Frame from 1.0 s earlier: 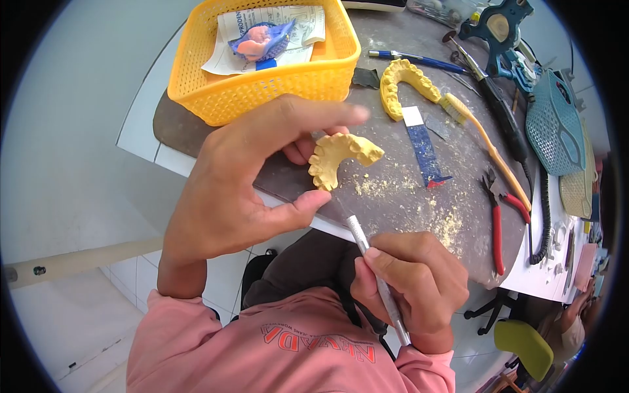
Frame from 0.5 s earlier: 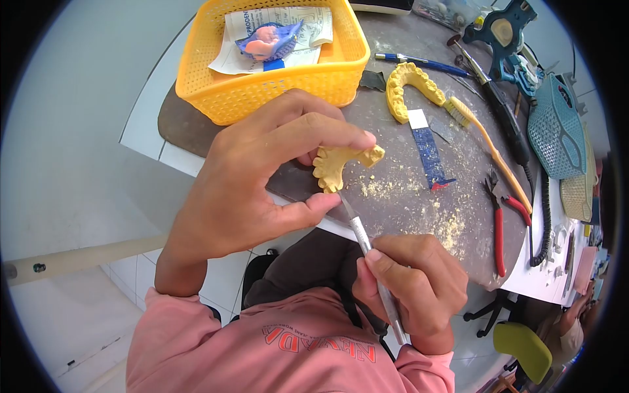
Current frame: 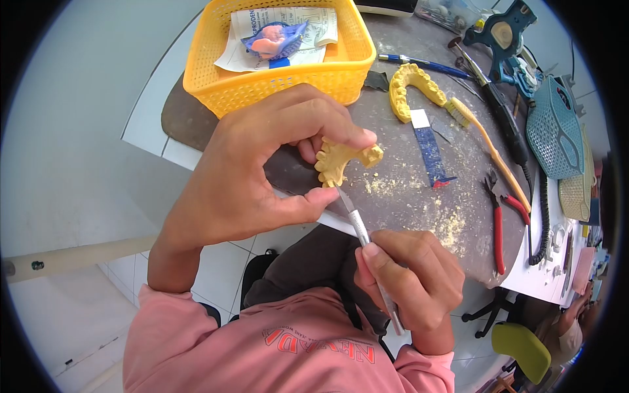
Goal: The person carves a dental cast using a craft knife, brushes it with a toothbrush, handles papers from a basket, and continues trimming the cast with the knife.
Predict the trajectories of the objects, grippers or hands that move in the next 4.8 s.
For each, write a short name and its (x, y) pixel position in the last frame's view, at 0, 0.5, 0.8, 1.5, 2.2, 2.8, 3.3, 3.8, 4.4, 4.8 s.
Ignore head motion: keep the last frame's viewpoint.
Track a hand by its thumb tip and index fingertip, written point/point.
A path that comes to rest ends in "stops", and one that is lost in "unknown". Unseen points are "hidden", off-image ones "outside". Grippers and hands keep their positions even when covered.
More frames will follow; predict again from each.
yellow upper dental cast: (341, 159) (343, 160) (347, 173) (341, 172) (339, 173) (339, 176) (340, 173) (342, 178) stops
silver craft knife: (372, 261) (385, 277) (382, 278) (372, 268) (371, 270) (368, 269) (374, 275) (379, 274) (376, 272) (367, 266)
left hand: (324, 193)/(362, 143) (335, 211)/(357, 139) (332, 208)/(377, 146) (321, 214)/(359, 159) (325, 221)/(354, 155) (317, 215)/(356, 160) (327, 221)/(357, 153) (328, 218)/(358, 162) (327, 217)/(359, 165) (315, 214)/(357, 165)
right hand: (362, 249)/(369, 248) (366, 264)/(385, 259) (364, 264)/(381, 260) (359, 259)/(369, 251) (358, 261)/(367, 257) (356, 263)/(362, 254) (360, 258)/(372, 257) (365, 261)/(372, 257) (365, 260)/(369, 253) (359, 256)/(365, 250)

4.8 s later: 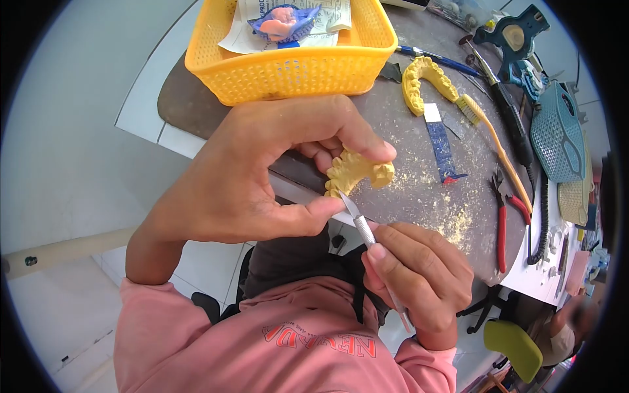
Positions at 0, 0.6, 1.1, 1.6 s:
yellow upper dental cast: (354, 170) (355, 156) (338, 150) (403, 179)
silver craft knife: (379, 262) (405, 280) (457, 303) (450, 291)
left hand: (327, 207)/(375, 157) (341, 205)/(383, 139) (352, 185)/(380, 120) (390, 224)/(435, 149)
right hand: (369, 252)/(379, 246) (389, 265)/(407, 266) (439, 283)/(464, 290) (429, 274)/(453, 277)

